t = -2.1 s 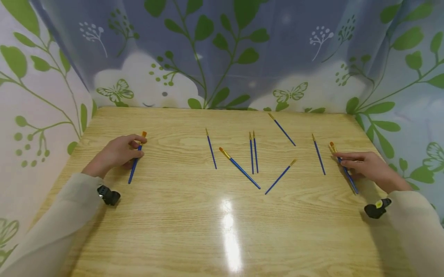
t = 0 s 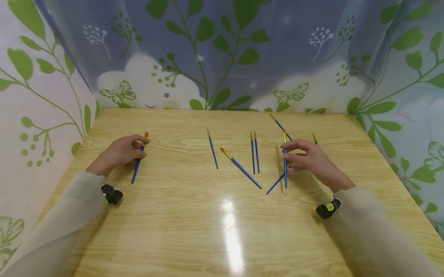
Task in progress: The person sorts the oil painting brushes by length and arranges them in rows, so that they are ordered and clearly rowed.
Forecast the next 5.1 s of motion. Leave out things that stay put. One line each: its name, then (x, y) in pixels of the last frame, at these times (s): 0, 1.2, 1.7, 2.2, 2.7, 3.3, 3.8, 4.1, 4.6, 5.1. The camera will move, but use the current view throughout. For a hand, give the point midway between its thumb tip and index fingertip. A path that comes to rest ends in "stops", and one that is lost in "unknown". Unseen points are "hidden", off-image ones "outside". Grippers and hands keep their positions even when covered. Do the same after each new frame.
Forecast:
large blue paintbrush: (285, 159) (216, 160) (197, 162) (189, 165) stops
right hand: (279, 151) (214, 151) (196, 156) (187, 159) (187, 159) (200, 154) (222, 152) (242, 148) (267, 144) (286, 140)

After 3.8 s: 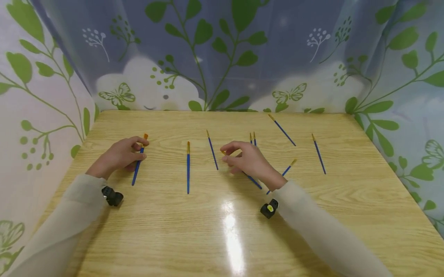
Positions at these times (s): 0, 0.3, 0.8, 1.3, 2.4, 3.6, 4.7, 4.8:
right hand: (222, 153) (241, 148) (266, 144) (286, 140) (313, 144) stops

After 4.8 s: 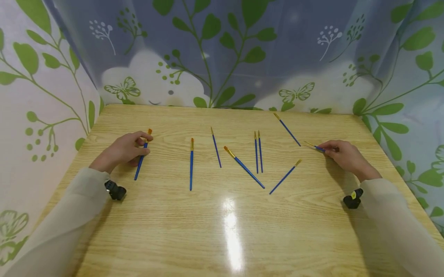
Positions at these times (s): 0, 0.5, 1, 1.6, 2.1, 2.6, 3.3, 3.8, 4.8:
thin blue paintbrush: (323, 150) (324, 149) (317, 152) (299, 148) (290, 150) (278, 150) (269, 150) stops
right hand: (316, 148) (317, 145) (307, 142) (292, 135) (282, 138) (272, 139) (262, 142) (260, 145) (269, 140)

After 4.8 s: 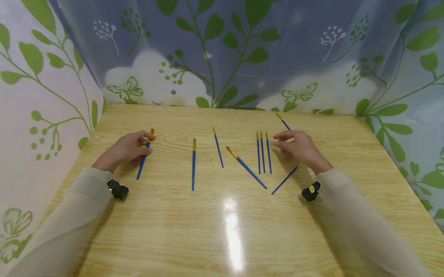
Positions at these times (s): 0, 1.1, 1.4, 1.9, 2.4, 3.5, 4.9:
medium blue paintbrush: (287, 178) (286, 178) (287, 177) (291, 174) (292, 176) (299, 170) (308, 165)
right hand: (272, 141) (288, 159) (285, 168) (287, 170) (287, 170) (292, 166) (298, 156)

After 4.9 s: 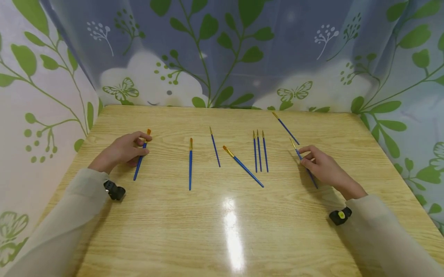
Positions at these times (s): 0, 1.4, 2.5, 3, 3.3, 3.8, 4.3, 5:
medium blue paintbrush: (304, 162) (297, 167) (291, 166) stops
right hand: (295, 154) (287, 160) (282, 161) (280, 152) (273, 151) (260, 150) (248, 151) (236, 156)

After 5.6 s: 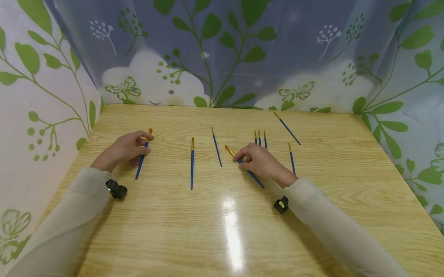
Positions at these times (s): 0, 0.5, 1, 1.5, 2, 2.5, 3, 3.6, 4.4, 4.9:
large blue paintbrush: (245, 167) (244, 167) (246, 167) (245, 166) (244, 162) (237, 161) (218, 161) (204, 162) (200, 162) (201, 163)
right hand: (235, 162) (236, 161) (237, 161) (237, 161) (236, 159) (230, 154) (214, 154) (201, 155) (198, 155) (214, 140)

